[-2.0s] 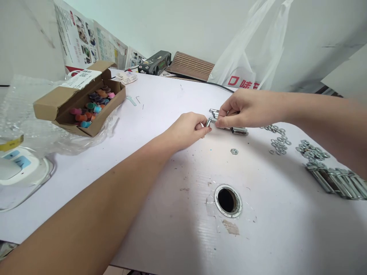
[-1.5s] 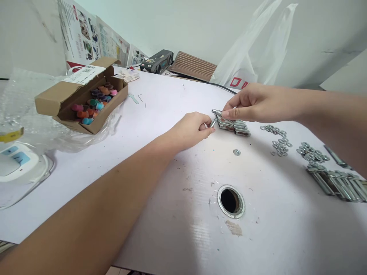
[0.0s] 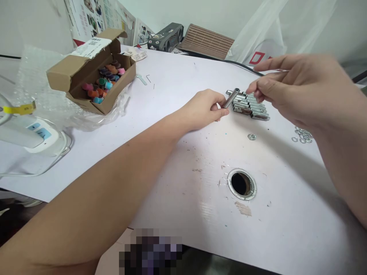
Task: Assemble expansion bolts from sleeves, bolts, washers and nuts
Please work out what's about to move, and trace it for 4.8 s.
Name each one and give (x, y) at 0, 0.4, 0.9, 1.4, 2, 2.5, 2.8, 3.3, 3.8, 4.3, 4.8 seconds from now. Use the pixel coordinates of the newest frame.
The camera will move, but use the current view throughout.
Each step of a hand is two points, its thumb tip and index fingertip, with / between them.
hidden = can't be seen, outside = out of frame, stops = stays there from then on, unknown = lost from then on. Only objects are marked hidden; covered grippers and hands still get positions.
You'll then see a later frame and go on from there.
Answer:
silver threaded bolt: (225, 105) (223, 107) (226, 106) (221, 104) (219, 102) (220, 102) (223, 103) (222, 103) (225, 103) (222, 104) (221, 105)
silver expansion sleeve: (232, 98) (228, 100) (228, 105) (222, 104) (218, 104) (218, 104) stops
silver flat washer: hidden (234, 87) (231, 101) (226, 100) (219, 103) (221, 102) (223, 103) (222, 103) (226, 103) hidden hidden
small spring washer: hidden hidden hidden hidden hidden (288, 138) (250, 97) (223, 103) (226, 103) hidden hidden
silver hex nut: (252, 137) (252, 137) (252, 137) (252, 137) (252, 137) (252, 137) (252, 137) (252, 137) (240, 119) (226, 97) (225, 100)
left hand: (225, 114)/(223, 116) (223, 115)/(220, 119) (224, 117)/(222, 118) (223, 115)/(216, 116) (223, 113)/(216, 117) (222, 113)/(214, 117) (223, 114)/(213, 117) (223, 114)/(217, 116) stops
right hand: (254, 85)/(250, 75) (234, 84)/(235, 85) (224, 96)/(227, 98) (221, 92)/(223, 104) (293, 135)/(293, 132) (292, 137)/(295, 137) (249, 94)/(265, 107) (235, 87)/(251, 110) (246, 132)/(252, 134) (227, 102)/(221, 99) (229, 104)/(225, 103)

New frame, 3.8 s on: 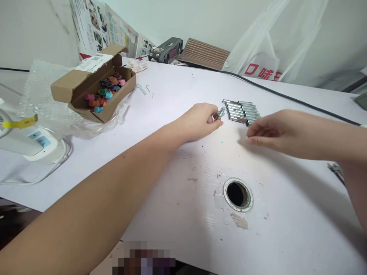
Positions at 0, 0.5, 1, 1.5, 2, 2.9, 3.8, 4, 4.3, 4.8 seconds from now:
silver threaded bolt: (221, 112) (218, 113) (217, 114) (218, 116) (219, 118) (217, 119) (220, 116) stops
silver hex nut: (235, 127) (220, 107) (220, 109) (220, 110) (222, 112) (223, 115) (223, 112) (221, 112) (222, 111) (220, 114)
right hand: (242, 140)/(248, 143) (221, 112)/(215, 109) (224, 113)/(220, 112) (226, 111)/(221, 111) (223, 113)/(226, 112) (224, 120)/(228, 120) (226, 115)/(257, 122) (225, 118)/(237, 125) (226, 112)/(226, 116) (219, 106)/(228, 120)

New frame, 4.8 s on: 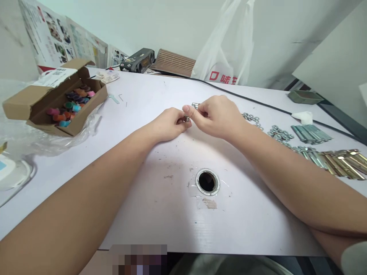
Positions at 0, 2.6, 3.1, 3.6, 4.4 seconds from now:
bluish threaded bolt: hidden (308, 120) (262, 114) (194, 112) (188, 110)
right hand: (185, 110)/(195, 121) (302, 122)/(320, 128) (262, 114)/(269, 123) (193, 121)/(200, 124) (235, 106)/(234, 108)

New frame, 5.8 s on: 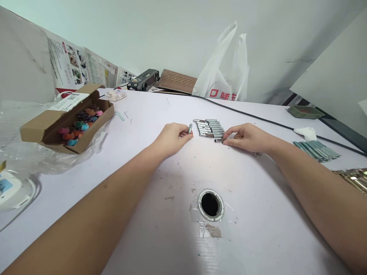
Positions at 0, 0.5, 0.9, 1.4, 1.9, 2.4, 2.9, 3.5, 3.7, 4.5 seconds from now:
silver expansion sleeve: (219, 141) (200, 128) (193, 122) (191, 127) (193, 125) (191, 131) stops
silver flat washer: hidden hidden hidden hidden hidden (194, 121) (191, 129) stops
small spring washer: hidden hidden hidden hidden hidden hidden hidden (248, 144) (249, 145) (198, 121)
right hand: (221, 145)/(225, 143) (200, 132)/(208, 133) (195, 122)/(206, 123) (186, 127)/(199, 123) (201, 118)/(203, 124) (190, 123)/(195, 119) (187, 126)/(187, 131) (250, 143)/(252, 145) (250, 144)/(253, 147) (197, 122)/(200, 122)

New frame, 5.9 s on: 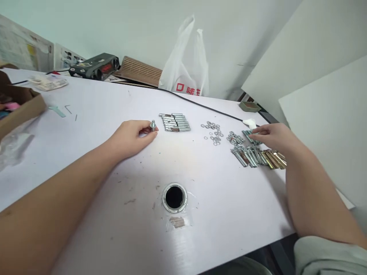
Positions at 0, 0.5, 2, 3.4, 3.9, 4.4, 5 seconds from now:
bluish threaded bolt: (153, 125) (157, 127) (157, 129) stops
silver expansion sleeve: (153, 128) (157, 130) stops
silver hex nut: hidden hidden (179, 125) (156, 125) stops
right hand: (251, 139)/(253, 138) (252, 137)/(255, 141) (171, 129)/(169, 124) (156, 129)/(159, 131) (155, 129)/(163, 133) (151, 130)/(153, 128) (156, 125)/(168, 135)

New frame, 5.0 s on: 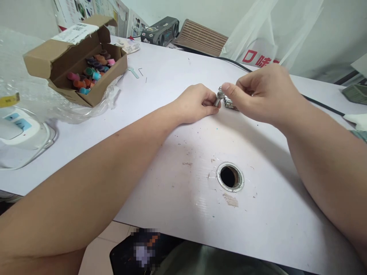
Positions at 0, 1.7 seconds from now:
right hand: (223, 91)/(235, 105) (220, 100)/(223, 101)

